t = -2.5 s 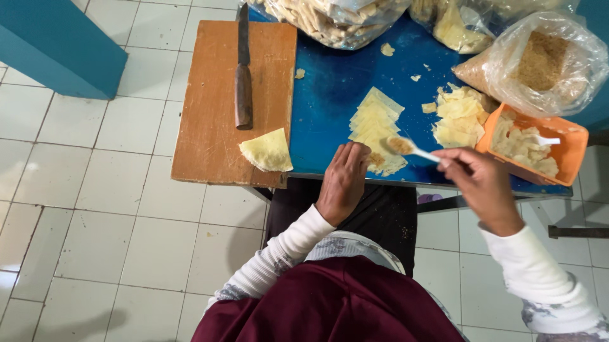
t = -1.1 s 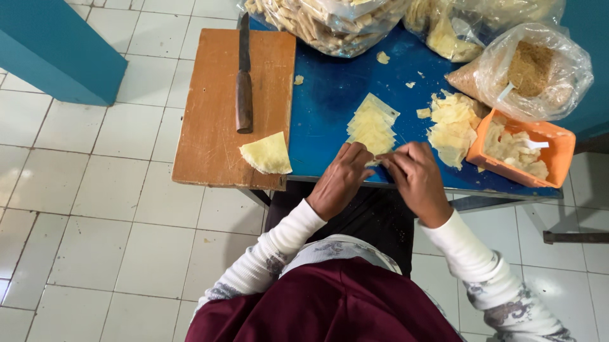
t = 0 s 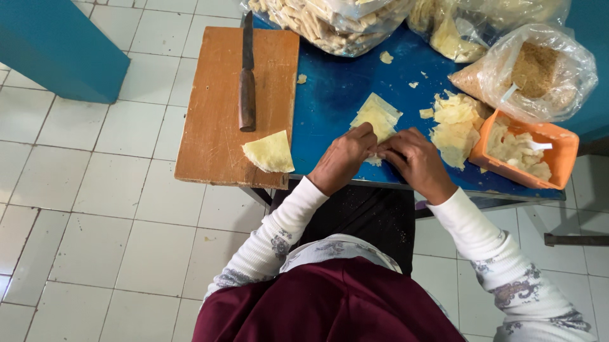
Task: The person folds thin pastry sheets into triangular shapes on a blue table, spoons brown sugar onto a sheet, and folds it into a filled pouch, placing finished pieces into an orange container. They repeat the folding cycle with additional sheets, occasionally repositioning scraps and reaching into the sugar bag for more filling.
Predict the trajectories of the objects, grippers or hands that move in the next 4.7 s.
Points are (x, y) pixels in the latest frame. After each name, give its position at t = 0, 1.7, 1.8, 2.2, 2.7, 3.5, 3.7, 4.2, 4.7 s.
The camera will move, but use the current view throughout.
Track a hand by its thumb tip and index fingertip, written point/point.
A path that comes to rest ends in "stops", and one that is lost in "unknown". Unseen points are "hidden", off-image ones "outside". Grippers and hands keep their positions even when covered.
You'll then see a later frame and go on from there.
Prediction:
small white plastic spoon: (512, 89) (512, 89) (512, 89) (505, 95) (534, 85) (539, 85) (504, 104) (394, 150) (390, 150)
left hand: (373, 151)/(369, 149) (376, 181)/(379, 156) (375, 182)/(379, 157) (371, 183)/(375, 157) (367, 182)/(373, 158) (364, 175)/(367, 156) (355, 161)/(353, 149) (353, 152)/(346, 148) (351, 149)/(349, 150)

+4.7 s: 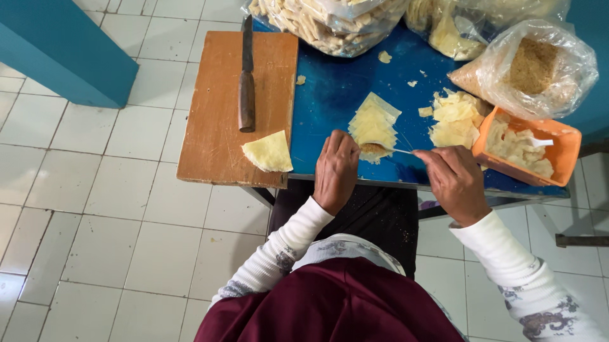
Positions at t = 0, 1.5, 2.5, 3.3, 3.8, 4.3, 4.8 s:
small white plastic spoon: (391, 149) (538, 75) stops
left hand: (353, 149)/(351, 150) (359, 150)/(357, 149) (372, 163)/(365, 143) (363, 134)/(367, 136) (372, 145)/(367, 142) (373, 137)/(368, 137) (371, 140)/(370, 136)
right hand: (428, 158)/(418, 150) (395, 152)/(398, 146) (388, 153)/(387, 147) (384, 142)/(384, 137) (380, 142)/(382, 137) stops

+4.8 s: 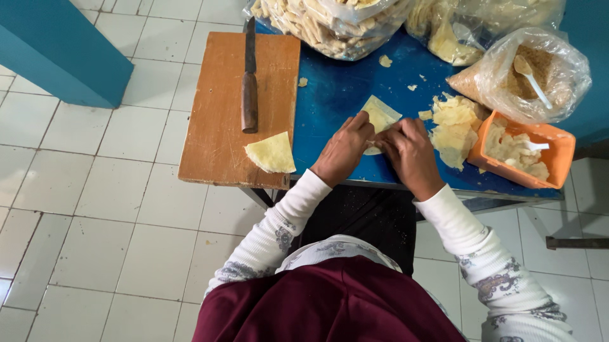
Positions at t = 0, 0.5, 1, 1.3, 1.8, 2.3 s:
thin yellow pastry sheet: (375, 139) (376, 134) (378, 120) outside hidden hidden
left hand: (370, 142)/(368, 138) (370, 160)/(371, 139) (372, 170)/(374, 143) (375, 170)/(379, 144) (376, 173)/(379, 150) (374, 174)/(376, 148)
right hand: (377, 143)/(380, 137) (389, 139)/(375, 121) (376, 126)/(369, 94) outside (549, 62)/(546, 67) (543, 82)/(547, 84)

